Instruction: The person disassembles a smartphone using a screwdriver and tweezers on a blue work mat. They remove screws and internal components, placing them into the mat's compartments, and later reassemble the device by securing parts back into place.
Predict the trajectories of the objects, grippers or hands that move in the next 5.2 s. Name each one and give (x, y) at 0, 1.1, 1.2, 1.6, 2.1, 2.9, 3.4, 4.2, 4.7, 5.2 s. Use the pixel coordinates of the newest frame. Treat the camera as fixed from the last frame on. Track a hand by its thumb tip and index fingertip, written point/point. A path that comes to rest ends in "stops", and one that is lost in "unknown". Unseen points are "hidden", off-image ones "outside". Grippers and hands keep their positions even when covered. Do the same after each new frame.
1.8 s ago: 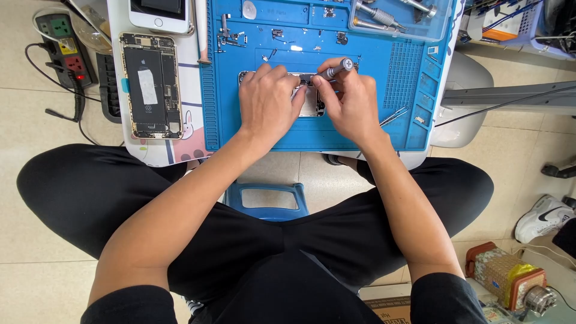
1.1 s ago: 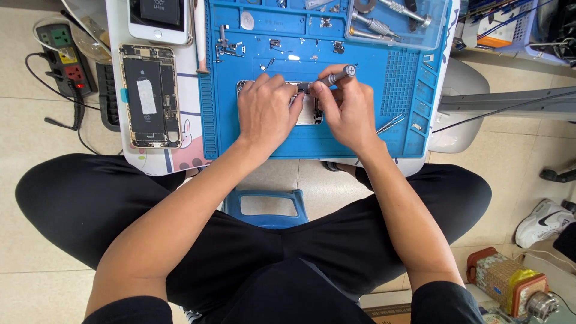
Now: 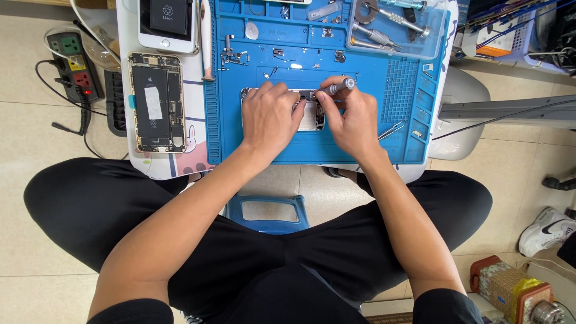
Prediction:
right hand: (322, 94)/(325, 87) (319, 91)/(322, 88) (319, 93)/(322, 88) (318, 95)/(322, 88) (319, 94)/(322, 88) (332, 83)/(329, 84) (329, 84)/(326, 87) (325, 85)/(325, 86) stops

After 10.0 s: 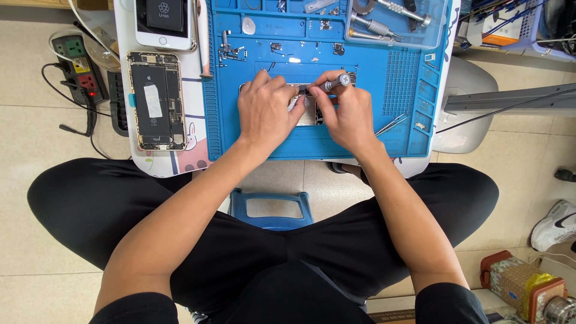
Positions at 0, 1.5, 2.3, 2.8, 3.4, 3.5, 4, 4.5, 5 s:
silver precision screwdriver: (331, 85) (325, 88) (320, 86) (314, 86) (311, 87) (309, 87) (319, 84) (315, 90) (314, 85)
right hand: (315, 89)/(321, 85) (311, 91)/(318, 87) (302, 88)/(318, 63) (315, 80)/(310, 81) (312, 77)/(314, 76) (309, 79)/(313, 80) (316, 93)/(316, 76) (316, 98)/(318, 92) (310, 86)/(319, 86)

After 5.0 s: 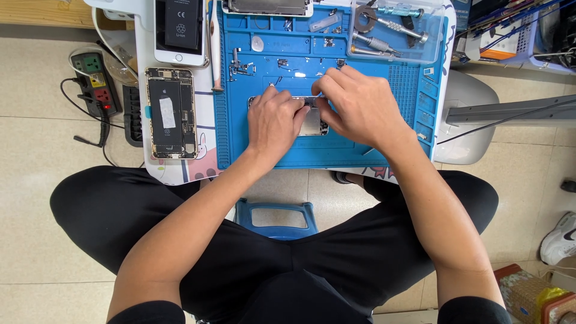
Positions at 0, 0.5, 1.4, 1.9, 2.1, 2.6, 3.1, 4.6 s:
silver precision screwdriver: (320, 97) (323, 101) (325, 101) (327, 100) (328, 100) (328, 100) (343, 94) (363, 93)
right hand: (315, 98)/(324, 97) (323, 106)/(327, 101) (324, 108)/(328, 98) (324, 107)/(328, 98) (324, 108)/(328, 97) (324, 107)/(327, 98) (330, 100)/(340, 88) (365, 85)/(371, 87)

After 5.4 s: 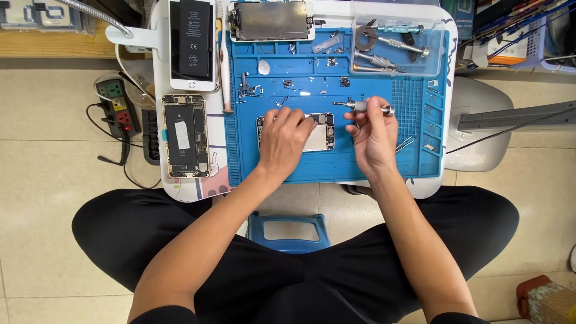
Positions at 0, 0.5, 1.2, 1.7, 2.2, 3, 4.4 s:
silver precision screwdriver: (364, 106) (363, 102) (339, 114) (338, 114) (336, 114) (327, 118) (311, 118)
right hand: (375, 100)/(367, 102) (371, 98)/(363, 99) (326, 116)/(331, 112) (324, 116)/(327, 113) (323, 117)/(326, 113) (315, 118)/(318, 115) (324, 109)/(316, 111)

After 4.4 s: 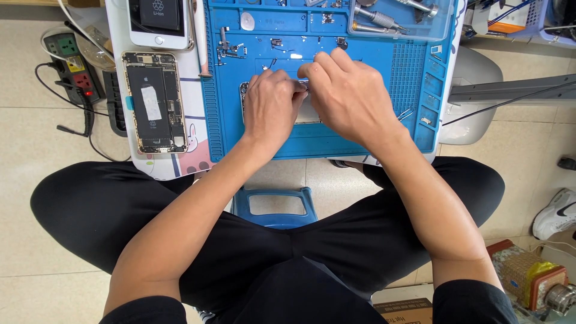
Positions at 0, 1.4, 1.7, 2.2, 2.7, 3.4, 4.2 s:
silver precision screwdriver: (306, 85) (306, 91) (318, 88) (317, 89) (320, 87) (314, 88) (300, 140)
left hand: (302, 90)/(299, 92) (296, 100)/(295, 92) (295, 97)/(294, 97) (294, 93)/(295, 93) (294, 92)/(288, 87) (298, 87)/(295, 85) (300, 89)/(297, 91)
right hand: (321, 74)/(312, 76) (312, 81)/(311, 63) (308, 83)/(314, 87) (322, 90)/(314, 84) (320, 95)/(319, 80) (319, 96)/(319, 82) (306, 136)/(305, 120)

